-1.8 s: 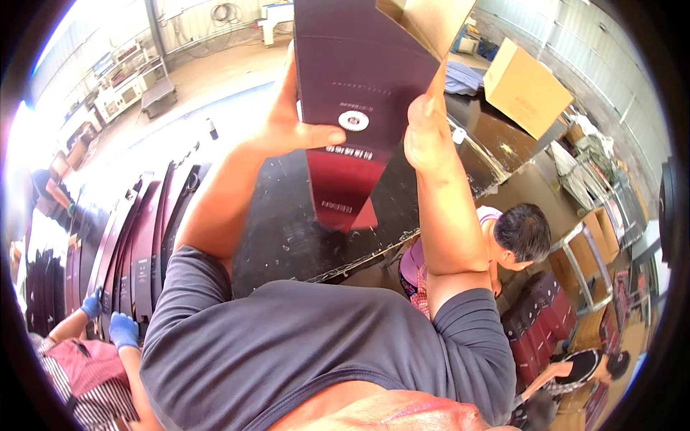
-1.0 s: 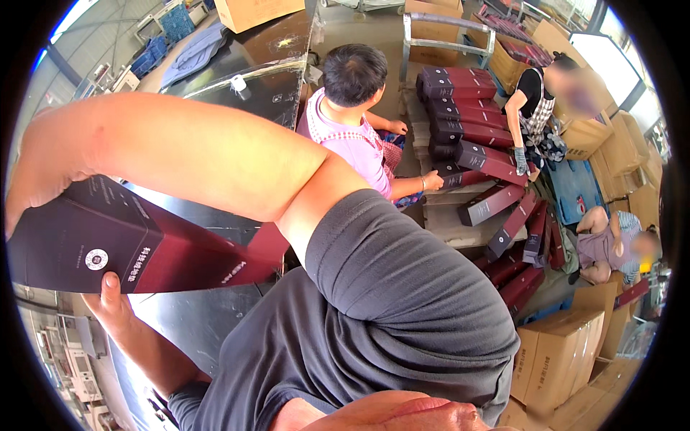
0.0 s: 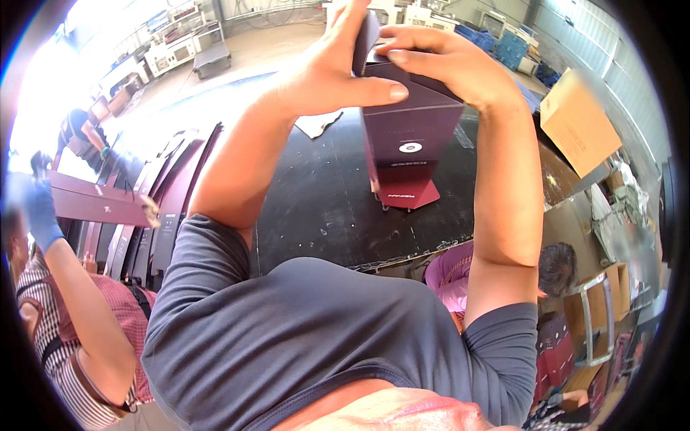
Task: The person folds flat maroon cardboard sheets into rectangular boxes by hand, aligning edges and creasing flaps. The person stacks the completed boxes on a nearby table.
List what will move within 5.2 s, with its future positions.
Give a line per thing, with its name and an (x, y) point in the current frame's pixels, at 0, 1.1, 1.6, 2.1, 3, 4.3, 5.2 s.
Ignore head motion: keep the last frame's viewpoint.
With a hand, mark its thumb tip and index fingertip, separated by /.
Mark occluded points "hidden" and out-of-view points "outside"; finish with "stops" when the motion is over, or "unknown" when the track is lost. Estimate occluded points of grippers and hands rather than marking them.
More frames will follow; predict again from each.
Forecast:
maroon cardboard box: (408, 145) (302, 137) (275, 146) (286, 161) (296, 177) (285, 206) (378, 178)
left hand: (378, 76)/outside (271, 94)/(293, 79) (239, 150)/(252, 133) (258, 262)/(258, 154) (279, 261)/(265, 185) (257, 210)/(224, 164) (370, 245)/(352, 211)
right hand: (391, 72)/(379, 58) (303, 162)/(332, 54) (283, 188)/(292, 78) (312, 211)/(289, 80) (319, 241)/(296, 105) (292, 247)/(291, 190) (384, 205)/(372, 212)

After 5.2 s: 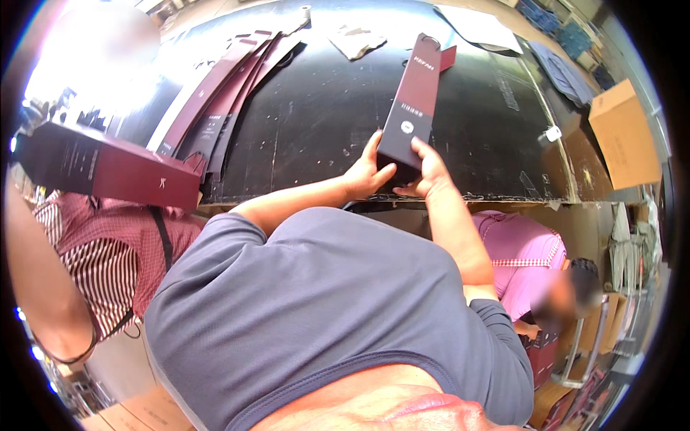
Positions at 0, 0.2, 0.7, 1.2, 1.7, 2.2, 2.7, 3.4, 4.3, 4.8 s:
maroon cardboard box: (415, 106) (432, 109) (503, 131) (512, 126) stops
maroon cardboard box: hidden hidden (200, 98) (204, 90) (224, 68) (375, 139) (358, 21) (433, 1) (443, 18) (462, 87)
left hand: (393, 172)/(381, 133) (407, 151)/(395, 130) (338, 129)/(332, 113) (199, 122)/(181, 117) (262, 55)/(260, 56) (385, 176)/(385, 170) (313, 7)/outside outside outside (402, 48)/(406, 17)
right hand: (416, 135)/(403, 140) (433, 148)/(423, 146) (507, 163)/(525, 163) (429, 179)/(445, 164) (428, 177)/(444, 163) (418, 157)/(413, 142) (421, 80)/(425, 49) outside (522, 33)/(508, 27) (476, 95)/(478, 89)

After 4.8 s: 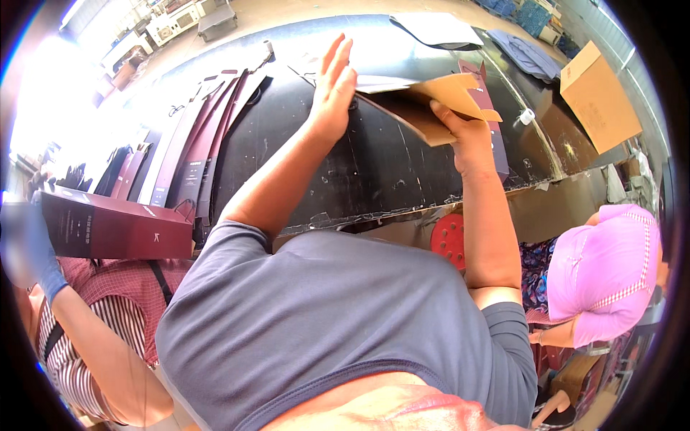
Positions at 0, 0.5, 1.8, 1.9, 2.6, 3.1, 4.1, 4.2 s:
maroon cardboard box: (415, 99) (395, 51) (406, 67) (404, 67) (386, 70) (384, 79) (413, 101) (414, 101)
left hand: (352, 73)/(352, 41) (310, 5)/outside (388, 36)/(393, 18) (388, 41)/(396, 22) (347, 73)/(367, 59) (346, 87)/(356, 63) (403, 98)/(370, 63) (404, 98)/(371, 62)
right hand: (434, 102)/(437, 94) (490, 127)/(456, 13) (413, 116)/(431, 16) (408, 117)/(430, 19) (377, 123)/(401, 19) (366, 129)/(409, 32) (401, 136)/(429, 68) (405, 139)/(437, 65)

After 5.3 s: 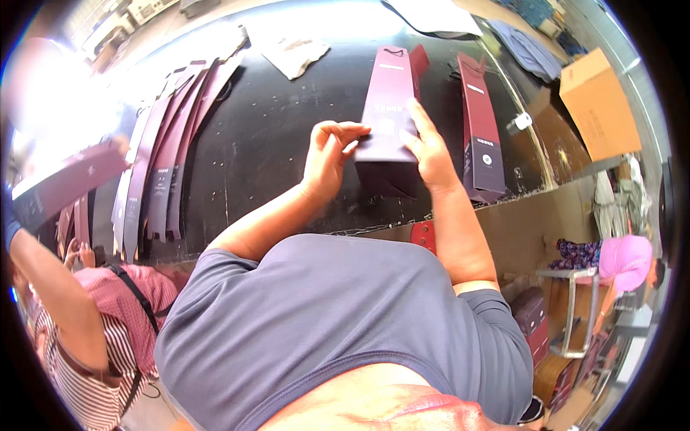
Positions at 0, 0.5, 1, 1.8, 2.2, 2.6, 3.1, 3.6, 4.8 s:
maroon cardboard box: (481, 129) (500, 131) (524, 126) stops
maroon cardboard box: (390, 116) (472, 134) (506, 128) stops
maroon cardboard box: hidden hidden (172, 158) (214, 139) (277, 97) (415, 12) (517, 77) (529, 116) (440, 92)
left hand: (343, 138)/(341, 125) (482, 166)/(461, 139) (212, 145)/(211, 144) (248, 145)/(245, 147) (197, 125)/(199, 108) outside (487, 74)/outside (496, 114)/outside unknown
right hand: (412, 132)/(419, 105) (506, 172)/(514, 165) (454, 170)/(462, 148) (333, 156)/(318, 130) (337, 74)/(342, 68) (436, 8)/outside unknown

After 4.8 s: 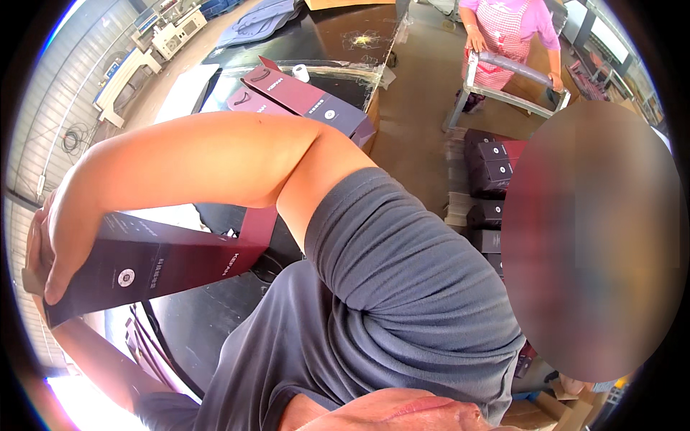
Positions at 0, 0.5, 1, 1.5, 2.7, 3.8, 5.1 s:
maroon cardboard box: (151, 264) (145, 268) (121, 285) (100, 312) (81, 346) (98, 353) (117, 350)
right hand: (57, 305)/(52, 272) (76, 272)/(53, 221) (68, 259)/(59, 245) (87, 295)/(49, 228) (126, 340)/(50, 256) (162, 338)/(69, 274) (170, 343)/(76, 303)

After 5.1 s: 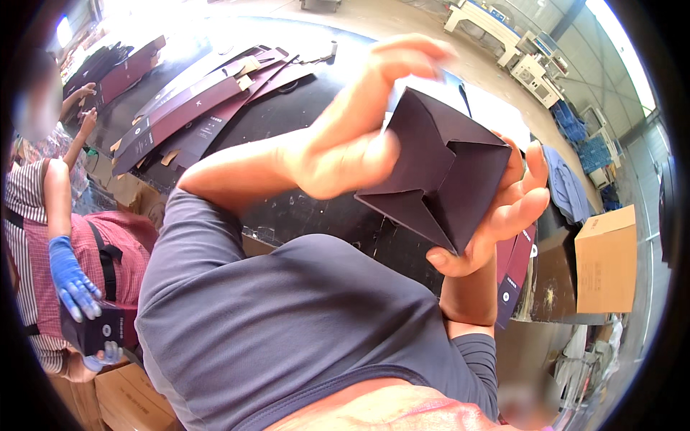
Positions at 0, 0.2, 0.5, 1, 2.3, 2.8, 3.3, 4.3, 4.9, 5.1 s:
maroon cardboard box: (437, 172) (430, 182) (439, 183) (437, 185) (490, 153) (516, 174) (508, 175) (462, 164) (475, 208) (484, 214)
left hand: (410, 164)/(442, 95) (429, 142)/(441, 92) (429, 148)/(430, 101) (405, 157)/(415, 154) (445, 199)/(445, 147) (422, 184)/(417, 139) (421, 195)/(418, 158) (420, 207)/(438, 169) (227, 128)/(220, 120) (188, 105)/(184, 102)
right hand: (424, 250)/(547, 184) (418, 254)/(531, 211) (410, 248)/(473, 208) (459, 181)/(469, 178) (453, 191)/(473, 166) (471, 190)/(498, 174) (538, 180)/(522, 165) (494, 158)/(486, 153) (452, 230)/(462, 206) (460, 244)/(471, 232)

